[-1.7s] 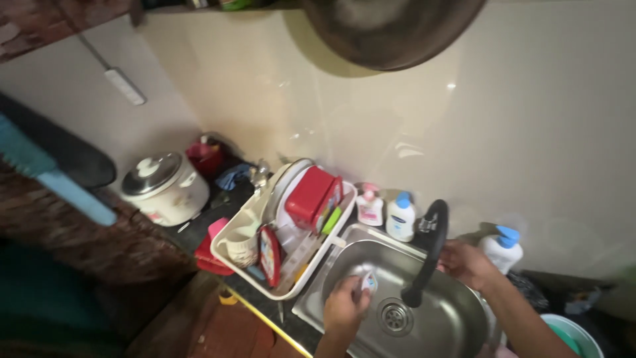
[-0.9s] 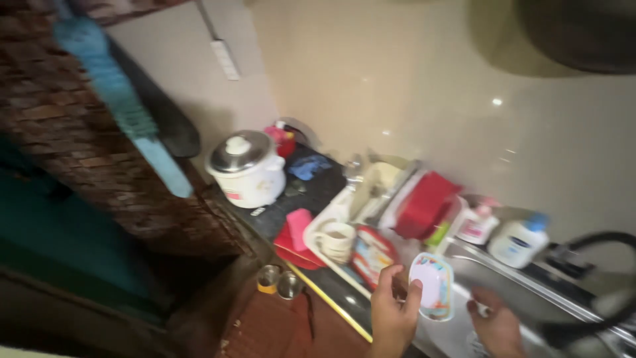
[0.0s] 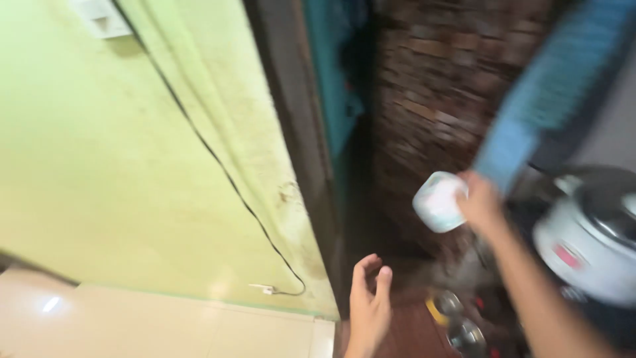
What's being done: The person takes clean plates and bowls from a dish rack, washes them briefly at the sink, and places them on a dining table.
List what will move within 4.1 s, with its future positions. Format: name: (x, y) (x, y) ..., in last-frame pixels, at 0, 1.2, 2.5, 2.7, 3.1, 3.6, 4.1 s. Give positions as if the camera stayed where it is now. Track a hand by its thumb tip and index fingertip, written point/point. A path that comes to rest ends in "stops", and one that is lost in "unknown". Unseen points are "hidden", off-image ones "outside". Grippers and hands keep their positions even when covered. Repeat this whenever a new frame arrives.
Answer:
small square bowl with colorful rim: (441, 202) (93, 258) outside outside outside outside outside
left hand: (385, 269)/(376, 257) (55, 280)/(64, 268) outside outside outside outside outside
right hand: (457, 191)/(461, 177) (113, 231)/(108, 244) outside outside outside outside outside

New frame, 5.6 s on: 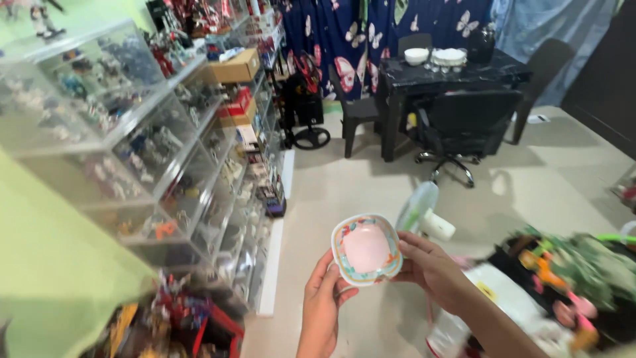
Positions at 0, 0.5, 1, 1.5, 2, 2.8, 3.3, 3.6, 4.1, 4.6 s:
small square bowl with colorful rim: (367, 250) (361, 133) (358, 78) (353, 63) (378, 38) (400, 30) (410, 41) (414, 45) (415, 26) (411, 8)
left hand: (335, 267)/(339, 250) (337, 140)/(342, 136) (341, 84)/(348, 86) (340, 71)/(346, 72) (366, 45)/(371, 48) (394, 40)/(395, 42) (410, 49)/(407, 53) (413, 52)/(410, 56) (420, 35)/(421, 35) (438, 15)/(444, 12)
right hand: (402, 239)/(384, 233) (387, 135)/(380, 134) (377, 79)/(370, 82) (366, 61)/(362, 65) (391, 44)/(389, 47) (409, 33)/(408, 37) (417, 44)/(419, 47) (422, 44)/(423, 48) (431, 32)/(433, 35) (445, 16)/(450, 18)

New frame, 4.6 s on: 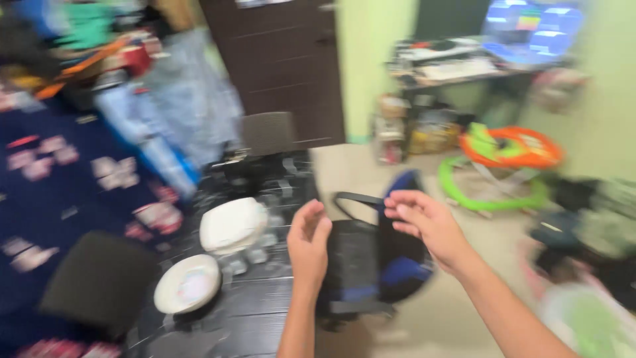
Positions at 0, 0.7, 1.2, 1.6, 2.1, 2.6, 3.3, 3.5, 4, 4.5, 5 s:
left hand: (327, 220)/(318, 204) outside outside outside unknown
right hand: (403, 208)/(393, 201) outside outside unknown

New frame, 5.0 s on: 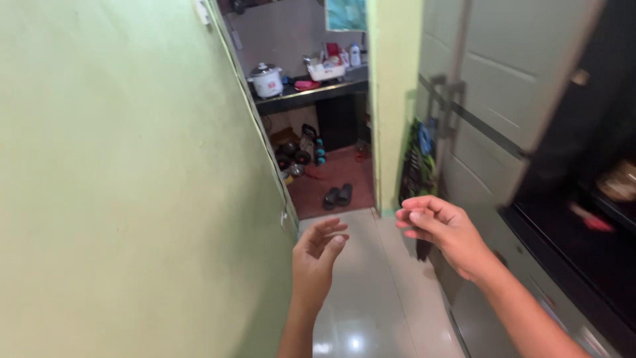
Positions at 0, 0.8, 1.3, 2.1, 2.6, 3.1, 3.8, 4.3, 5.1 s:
left hand: (340, 239)/(338, 222) (296, 112)/(296, 107) (301, 74)/(301, 70) (276, 60)/(275, 57) (271, 64)/(270, 62) (285, 54)/(283, 53) (293, 44)/(291, 43) (305, 40)/(305, 39) (402, 15)/(404, 13)
right hand: (413, 212)/(404, 206) (337, 107)/(335, 107) (330, 73)/(329, 74) (297, 57)/(296, 58) (284, 55)/(282, 57) (298, 48)/(297, 48) (304, 40)/(302, 40) (318, 37)/(318, 38) (425, 16)/(425, 17)

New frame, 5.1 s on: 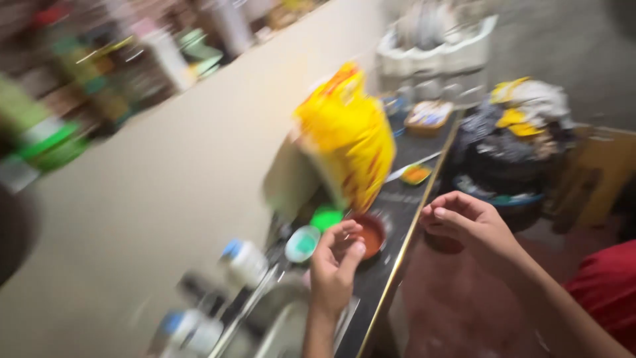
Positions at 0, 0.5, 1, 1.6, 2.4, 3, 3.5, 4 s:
left hand: (360, 245)/(354, 226) (444, 125)/(440, 112) (424, 77)/(425, 74) (423, 41)/(421, 40) (392, 41)/(392, 37) (389, 35)/(385, 29) (386, 34)/(379, 30) (385, 43)/(375, 41)
right hand: (440, 208)/(433, 206) (497, 110)/(492, 110) (453, 71)/(450, 71) (445, 32)/(443, 32) (429, 19)/(427, 15) (442, 16)/(439, 13) (439, 7)/outside outside

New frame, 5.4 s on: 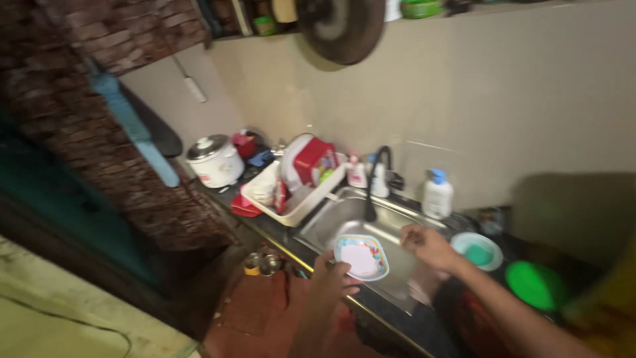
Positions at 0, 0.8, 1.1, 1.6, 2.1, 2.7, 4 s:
small square bowl with colorful rim: (361, 258) (348, 226) (380, 231) (361, 225) (355, 221) (330, 206) (231, 138)
left hand: (346, 265)/(336, 253) (346, 235)/(347, 230) (379, 246)/(386, 241) (359, 223)/(360, 221) (353, 227)/(357, 217) (334, 217)/(329, 217) (187, 166)/(188, 163)
right hand: (407, 241)/(404, 231) (379, 231)/(380, 218) (395, 241)/(401, 235) (384, 239)/(382, 242) (409, 203)/(406, 202) (394, 219)/(394, 216) (246, 141)/(251, 140)

